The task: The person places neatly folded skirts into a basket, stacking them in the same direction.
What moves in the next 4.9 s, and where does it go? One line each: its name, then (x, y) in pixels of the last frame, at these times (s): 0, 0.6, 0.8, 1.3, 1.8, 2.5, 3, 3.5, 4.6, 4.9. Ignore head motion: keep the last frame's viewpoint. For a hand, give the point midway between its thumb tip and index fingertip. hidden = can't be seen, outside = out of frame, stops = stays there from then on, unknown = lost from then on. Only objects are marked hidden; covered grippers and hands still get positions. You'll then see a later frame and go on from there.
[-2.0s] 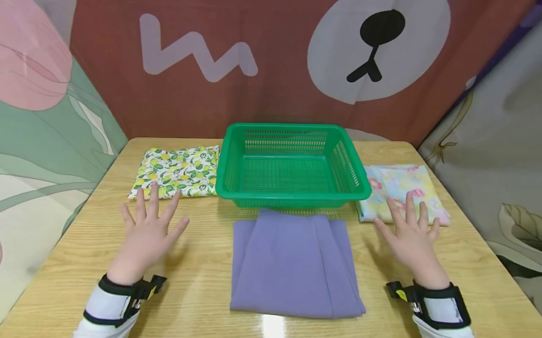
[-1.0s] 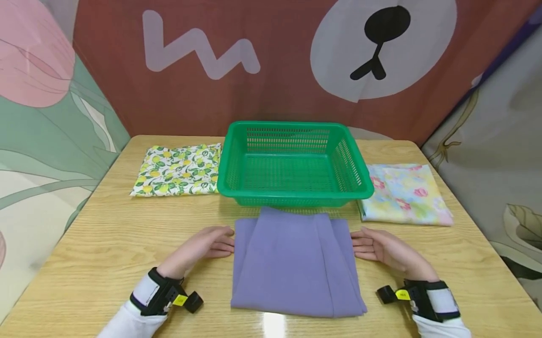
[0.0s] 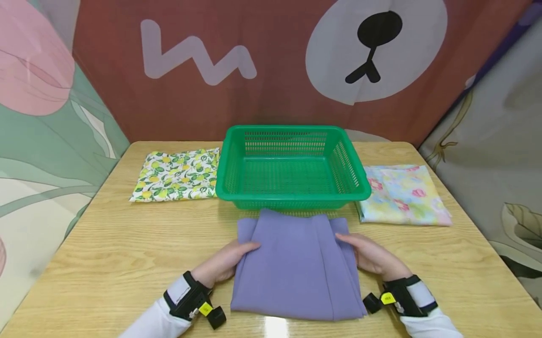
folded purple skirt: (296, 265) (295, 266) (295, 266) (295, 264) (295, 261) (295, 261) (296, 224) (301, 175) (290, 164) (289, 165)
left hand: (264, 244) (266, 244) (265, 243) (262, 239) (260, 236) (258, 236) (251, 218) (240, 184) (250, 170) (253, 168)

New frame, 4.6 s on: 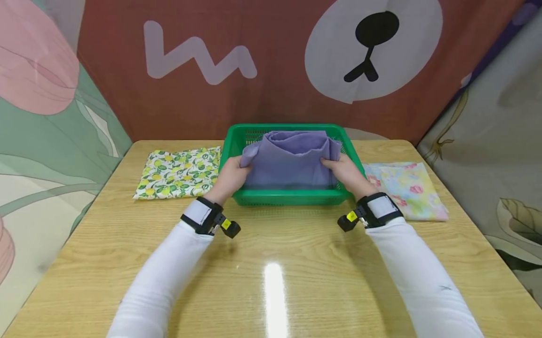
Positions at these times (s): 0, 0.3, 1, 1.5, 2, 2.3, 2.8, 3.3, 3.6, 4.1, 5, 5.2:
folded purple skirt: (290, 161) (289, 163) (288, 163) (286, 164) (284, 167) stops
left hand: (251, 167) (254, 166) (260, 156) (261, 157) (258, 156) (260, 159) (260, 155) (251, 155) (250, 167) (251, 186) (257, 223) (260, 234)
right hand: (323, 155) (321, 154) (316, 164) (312, 162) (313, 161) (313, 163) (316, 163) (316, 163) (318, 179) (326, 194) (337, 217) (336, 225)

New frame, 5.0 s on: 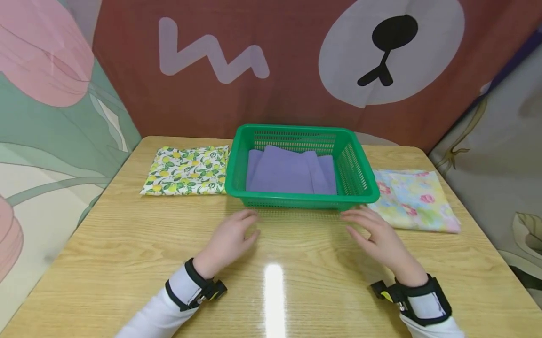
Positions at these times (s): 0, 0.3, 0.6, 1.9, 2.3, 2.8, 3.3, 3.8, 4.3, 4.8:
folded lemon-print skirt: (188, 170) (188, 170) (188, 170) (188, 170) (188, 170) (188, 170) (188, 171) (184, 178) (178, 198) (176, 217)
left hand: (263, 226) (265, 237) (264, 246) (244, 228) (206, 187) (197, 178) (202, 179) (197, 188) (188, 207) (184, 226)
right hand: (346, 224) (343, 232) (342, 238) (341, 245) stops

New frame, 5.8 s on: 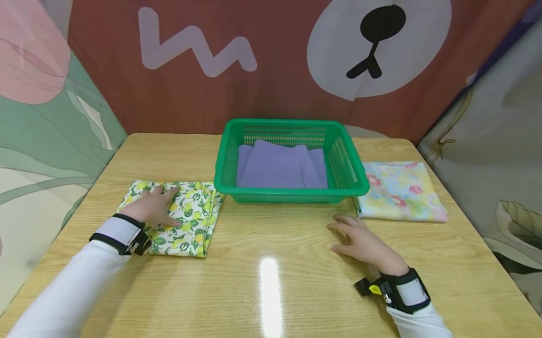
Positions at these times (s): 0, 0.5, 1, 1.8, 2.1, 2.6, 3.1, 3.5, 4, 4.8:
folded lemon-print skirt: (165, 218) (168, 223) (183, 241) (233, 250) (249, 249) (275, 251) (284, 251) stops
left hand: (182, 206) (183, 212) (197, 228) (248, 235) (264, 235) (289, 236) (300, 236) (294, 222) (244, 217) (246, 224)

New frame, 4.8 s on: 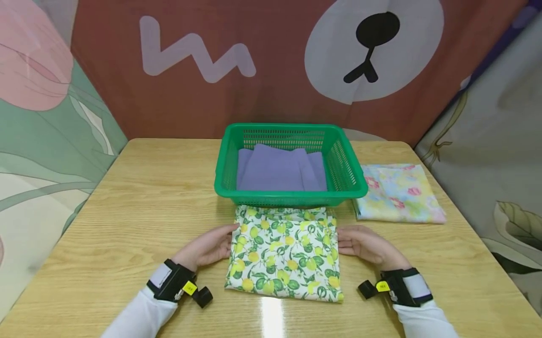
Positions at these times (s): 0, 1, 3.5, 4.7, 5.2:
folded lemon-print skirt: (285, 253) (293, 253) (294, 205) (289, 161) (287, 161)
left hand: (247, 227) (265, 230) (252, 212) (256, 161) (257, 156)
right hand: (337, 233) (324, 235) (339, 195) (327, 158) (320, 161)

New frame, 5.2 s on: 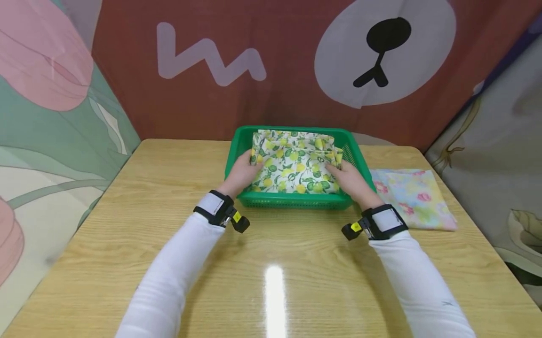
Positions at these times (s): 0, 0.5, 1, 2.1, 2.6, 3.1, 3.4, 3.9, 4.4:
left hand: (265, 158) (268, 161) (265, 159) (272, 173) unknown
right hand: (328, 165) (322, 168) (322, 168) (326, 173) (322, 174) (321, 170) (324, 174) (327, 199) (342, 213)

